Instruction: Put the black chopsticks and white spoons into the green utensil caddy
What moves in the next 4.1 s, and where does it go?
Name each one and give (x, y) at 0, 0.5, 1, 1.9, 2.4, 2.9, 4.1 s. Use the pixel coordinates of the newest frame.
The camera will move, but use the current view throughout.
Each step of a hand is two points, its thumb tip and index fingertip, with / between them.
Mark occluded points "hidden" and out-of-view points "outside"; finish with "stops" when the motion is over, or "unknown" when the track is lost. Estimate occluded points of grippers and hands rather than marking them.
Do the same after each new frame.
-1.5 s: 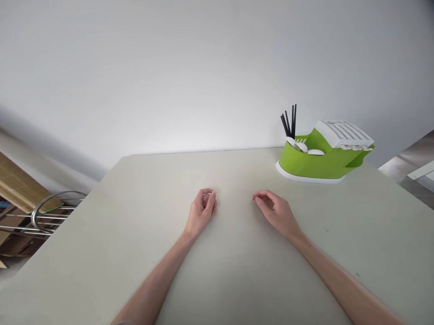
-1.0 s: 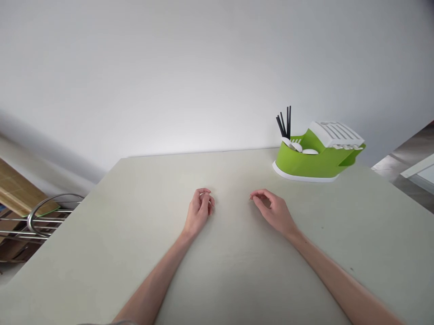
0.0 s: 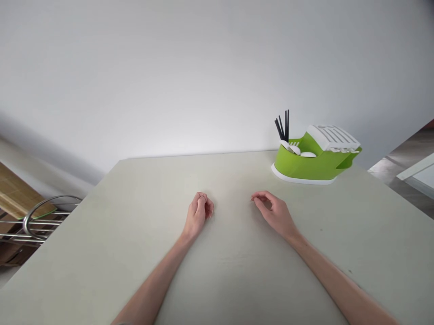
green utensil caddy: (314, 158) (314, 158) (314, 158) (315, 160) (298, 163) (254, 183) (252, 188)
bunch of black chopsticks: (283, 129) (283, 129) (283, 129) (283, 129) (283, 129) (283, 129) (210, 161)
left hand: (205, 197)/(207, 204) (205, 198)/(207, 204) (206, 198)/(208, 204) (208, 200)/(209, 205) (209, 199)/(211, 204) (201, 193)/(207, 196) (209, 127)/(208, 141)
right hand: (255, 198)/(253, 200) (275, 190)/(275, 188) (313, 189)/(337, 171) (314, 183)/(328, 167) (303, 187)/(311, 177) (270, 207)/(268, 198) (279, 205)/(281, 191)

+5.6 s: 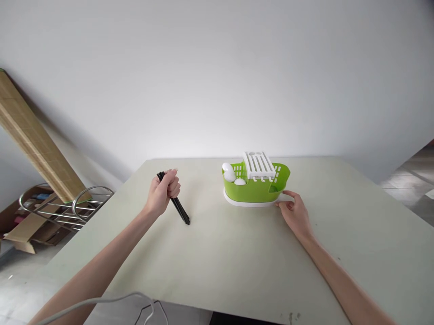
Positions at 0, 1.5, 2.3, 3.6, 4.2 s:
bunch of black chopsticks: (174, 199) (150, 233) (149, 234) (174, 223) (174, 223)
left hand: (179, 170)/(165, 185) (172, 202)/(173, 190) (163, 223)/(161, 205) (242, 183)/(240, 176) (236, 173)/(243, 172)

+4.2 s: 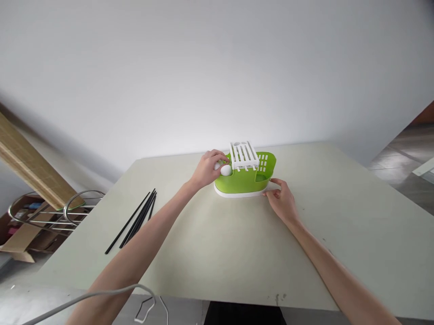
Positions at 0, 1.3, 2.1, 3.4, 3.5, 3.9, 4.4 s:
white spoon: (217, 167) hidden (181, 132) (155, 209) stops
white spoon: (218, 168) hidden (185, 133) (167, 212) (168, 212) (182, 214) hidden
left hand: (221, 167)/(229, 165) (222, 152)/(217, 155) (185, 110)/(176, 115) (179, 198)/(178, 194) (179, 198)/(179, 191) (187, 194)/(183, 188) unknown

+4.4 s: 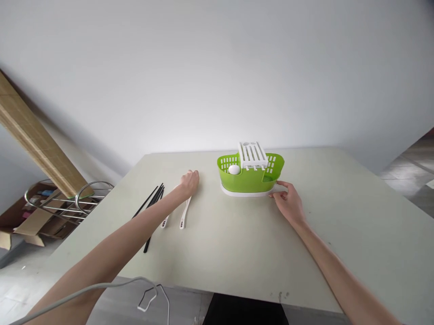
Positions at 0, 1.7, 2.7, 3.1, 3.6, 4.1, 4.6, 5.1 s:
green utensil caddy: (250, 173) (250, 173) (250, 173) (246, 170) (207, 161) (183, 159) (180, 159) (180, 159)
white spoon: (234, 170) hidden (187, 204) stops
right hand: (275, 194)/(277, 183) (275, 195)/(277, 184) (276, 195)/(277, 184) (272, 195)/(269, 184) (271, 196)/(266, 189) (271, 195)/(266, 190) stops

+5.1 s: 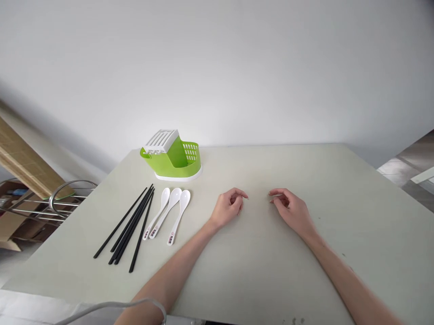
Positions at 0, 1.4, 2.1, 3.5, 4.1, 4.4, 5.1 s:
bunch of black chopsticks: (130, 227) (130, 227) (130, 227) (125, 229) (113, 214) (99, 192) (232, 197)
left hand: (241, 200)/(247, 201) (237, 196)/(244, 196) (237, 198)/(235, 183) (131, 228)/(124, 229) (114, 216)/(111, 224) (114, 196)/(113, 198) (238, 192)/(234, 196)
right hand: (276, 200)/(271, 196) (275, 199)/(271, 197) (276, 199)/(271, 198) (275, 201)/(270, 198) (274, 200)/(269, 199) (274, 200)/(269, 199) (268, 203)/(264, 203)

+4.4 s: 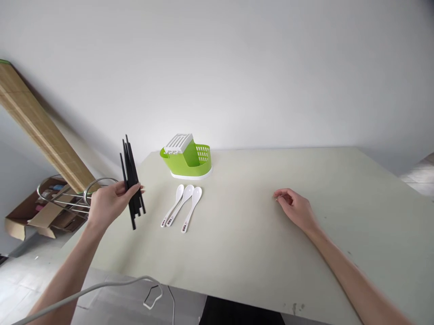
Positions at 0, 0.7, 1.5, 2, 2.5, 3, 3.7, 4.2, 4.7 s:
bunch of black chopsticks: (132, 181) (239, 193) (240, 209) (237, 214) stops
white spoon: (174, 204) (174, 204) (174, 204) (174, 204) (174, 204) (180, 197) (205, 189) (274, 203) (269, 208)
white spoon: (182, 204) (182, 204) (182, 204) (182, 204) (182, 204) (185, 198) (207, 189) (278, 201) (274, 207)
white spoon: (193, 207) (193, 207) (193, 207) (193, 207) (193, 207) (192, 201) (212, 192) (283, 204) (278, 208)
left hand: (141, 186)/(140, 188) (245, 188)/(241, 193) (247, 204)/(241, 200) (233, 205)/(226, 191) (200, 199)/(192, 189) (185, 214)/(176, 202) (201, 207)/(203, 208) (277, 237)/(275, 222) (249, 219)/(244, 198)
right hand: (280, 198)/(275, 197) (273, 199)/(270, 200) (246, 239)/(251, 250) (243, 237)/(256, 253) (259, 230)/(266, 242) (259, 231)/(267, 243) (255, 230)/(258, 237) (267, 194)/(264, 213) unknown

